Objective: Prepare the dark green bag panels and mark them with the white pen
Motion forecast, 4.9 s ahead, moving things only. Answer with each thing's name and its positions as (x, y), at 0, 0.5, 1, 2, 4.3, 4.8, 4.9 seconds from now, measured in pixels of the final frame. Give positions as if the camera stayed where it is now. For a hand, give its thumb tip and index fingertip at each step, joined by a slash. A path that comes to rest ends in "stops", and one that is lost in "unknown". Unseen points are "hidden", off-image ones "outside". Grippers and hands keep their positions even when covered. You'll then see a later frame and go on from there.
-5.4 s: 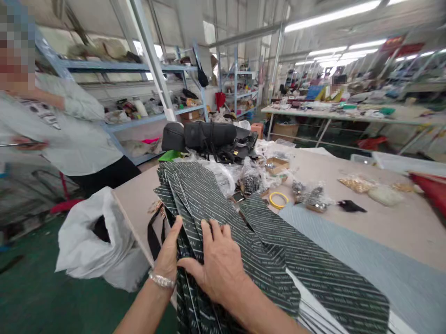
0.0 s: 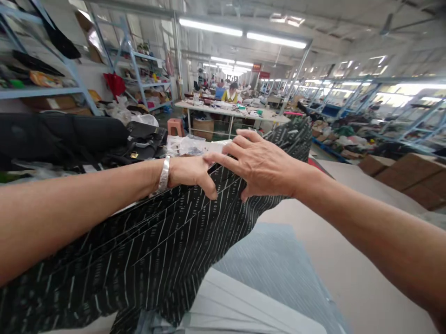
stack of dark green patterned panels: (188, 223) (230, 217) (230, 219) (223, 222) stops
stack of green panels with white strips: (258, 292) (258, 292) (258, 292) outside (245, 333) (244, 327) (251, 320)
left hand: (219, 192)/(230, 172) (248, 202)/(254, 194) (225, 223)/(228, 213) outside outside unknown
right hand: (238, 196)/(206, 156) (260, 208)/(250, 177) (256, 212)/(254, 195) outside outside/(253, 320) outside/(255, 319) outside/(256, 311)

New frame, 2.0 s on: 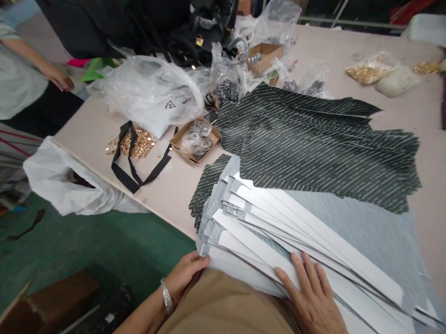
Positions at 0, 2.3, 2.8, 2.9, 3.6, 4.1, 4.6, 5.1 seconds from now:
stack of green panels with white strips: (307, 246) (300, 242) (295, 236) (304, 236) (296, 231) (285, 231) (293, 238) (297, 241)
left hand: (211, 258)/(213, 257) (258, 267)/(258, 254) unknown
right hand: (295, 290)/(277, 270) (327, 271)/(314, 238) (328, 266)/(313, 237) (332, 263)/(317, 234) (336, 248)/(324, 225) (336, 276)/(317, 231) (345, 269)/(318, 221) (345, 269)/(318, 222)

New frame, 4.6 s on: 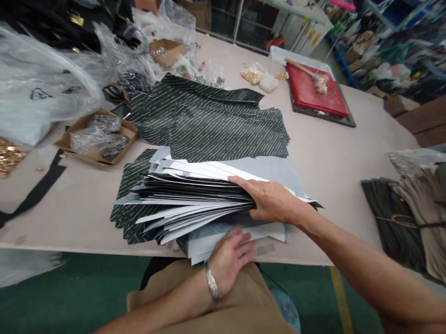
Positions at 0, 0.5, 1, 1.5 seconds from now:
stack of green panels with white strips: (216, 199) (218, 200) (219, 199) (229, 192)
left hand: (241, 236)/(243, 230) (224, 241)/(228, 258) (213, 224)/(213, 215) (213, 228)/(213, 217)
right hand: (255, 207)/(231, 179) (255, 207)/(231, 179) (255, 211)/(230, 185) (239, 202)/(226, 174)

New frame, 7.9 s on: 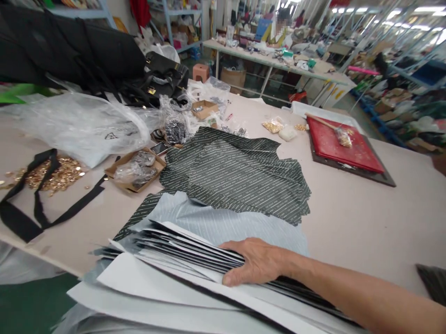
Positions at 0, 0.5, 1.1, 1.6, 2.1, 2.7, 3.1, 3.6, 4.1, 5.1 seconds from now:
stack of green panels with white strips: (209, 274) (234, 233) (245, 173) (244, 173) (242, 178) stops
single green panel with white strip: hidden hidden hidden (252, 236) (252, 236) (251, 277) (257, 272) (224, 245) (241, 192) (234, 191)
right hand: (221, 287)/(217, 253) (249, 228)/(245, 232) (253, 148)/(258, 153) (272, 161)/(273, 150) (256, 237)/(249, 222) (242, 290)/(241, 257) (250, 294)/(253, 256) (299, 252)/(286, 252) (274, 196)/(269, 191) (240, 247)/(236, 231)

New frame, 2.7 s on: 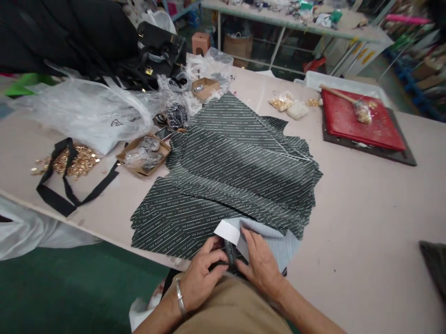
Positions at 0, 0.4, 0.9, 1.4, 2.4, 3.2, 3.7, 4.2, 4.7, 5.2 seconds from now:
stack of green panels with white strips: (244, 167) (244, 167) (244, 167) (244, 167) (244, 167) (240, 158) (240, 160) (235, 157) (233, 154) (233, 153)
single green panel with white strip: (251, 246) (255, 242) (225, 219) (244, 174) (237, 172) hidden hidden hidden hidden hidden
stack of dark green patterned panels: (181, 223) (181, 223) (181, 223) (181, 223) (181, 223) (181, 223) (181, 223) (181, 223) (181, 223) (192, 212)
left hand: (227, 264)/(230, 271) (240, 288)/(248, 300) (175, 201)/(197, 197) (214, 161)/(214, 159) (199, 202)/(195, 199) (202, 201)/(198, 184) (201, 202)/(204, 181) (207, 202)/(205, 189) (215, 188)/(216, 178) (202, 207)/(208, 190)
right hand: (244, 255)/(243, 230) (249, 258)/(252, 228) (294, 225)/(282, 225) (275, 176)/(271, 171) (243, 222)/(239, 209) (251, 198)/(249, 198) (230, 194)/(225, 186) (234, 185)/(230, 184) (227, 183)/(225, 178) (226, 179)/(229, 182)

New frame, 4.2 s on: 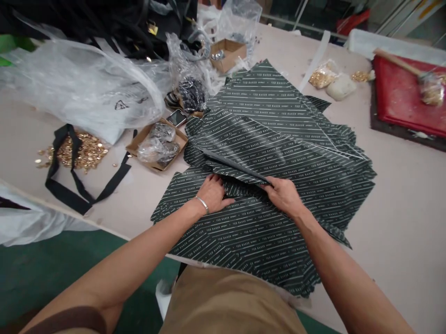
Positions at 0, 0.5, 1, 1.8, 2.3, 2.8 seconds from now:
stack of green panels with white strips: (275, 153) (273, 149) (273, 147) (270, 146) stops
stack of dark green patterned panels: (237, 232) (237, 232) (231, 233) (230, 235) (224, 236) (223, 237)
left hand: (232, 201)/(228, 186) (242, 187)/(241, 174) (226, 207)/(231, 187) (228, 230)/(238, 206) (228, 227)/(232, 222) (223, 218)/(227, 216)
right hand: (264, 183)/(258, 181) (256, 181)/(252, 174) (254, 176)/(257, 179) stops

